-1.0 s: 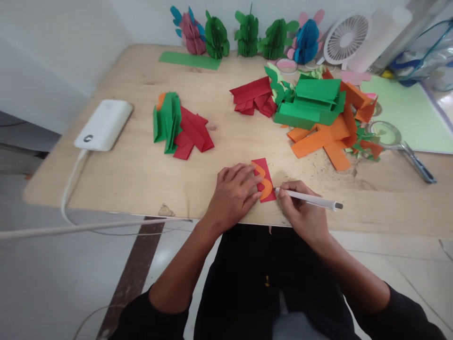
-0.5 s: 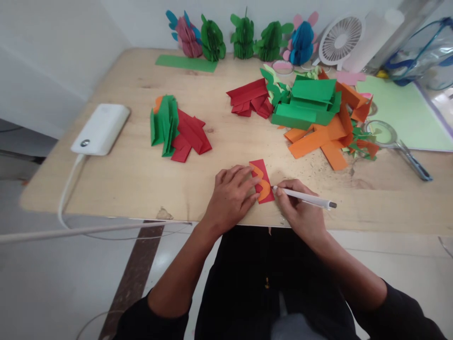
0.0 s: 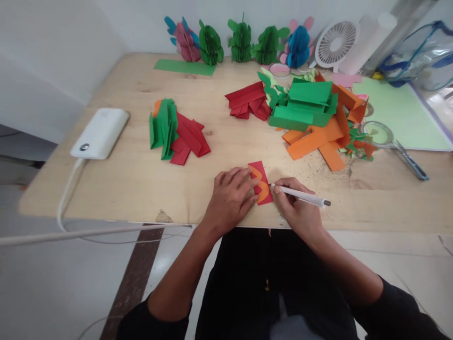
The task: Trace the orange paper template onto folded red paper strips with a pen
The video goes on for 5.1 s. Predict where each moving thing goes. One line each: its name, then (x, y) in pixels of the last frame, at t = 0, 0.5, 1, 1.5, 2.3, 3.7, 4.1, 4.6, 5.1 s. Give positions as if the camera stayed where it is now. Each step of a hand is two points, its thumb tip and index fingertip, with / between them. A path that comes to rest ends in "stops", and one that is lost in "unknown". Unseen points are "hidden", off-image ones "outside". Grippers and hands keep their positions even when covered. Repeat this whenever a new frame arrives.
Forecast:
white pen: (300, 195) (286, 213) (281, 215) (281, 215) (293, 186) (278, 180) (280, 182) (283, 185) (285, 187)
right hand: (276, 189)/(275, 189) (271, 198)/(262, 187) (269, 200)/(259, 188) (269, 199)/(260, 188) (267, 182)/(260, 175) (257, 176)/(253, 173) (259, 177)/(255, 174) (263, 179)/(259, 177) (264, 181)/(260, 179)

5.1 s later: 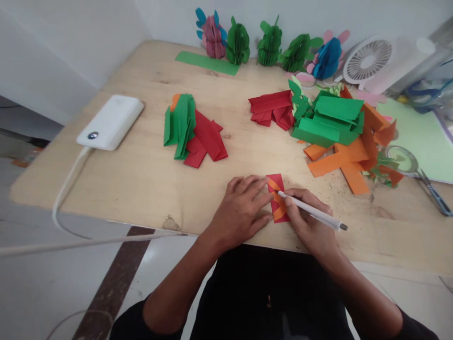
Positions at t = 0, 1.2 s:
white pen: (312, 211) (301, 216)
right hand: (288, 200)/(283, 197) (284, 202)/(274, 189)

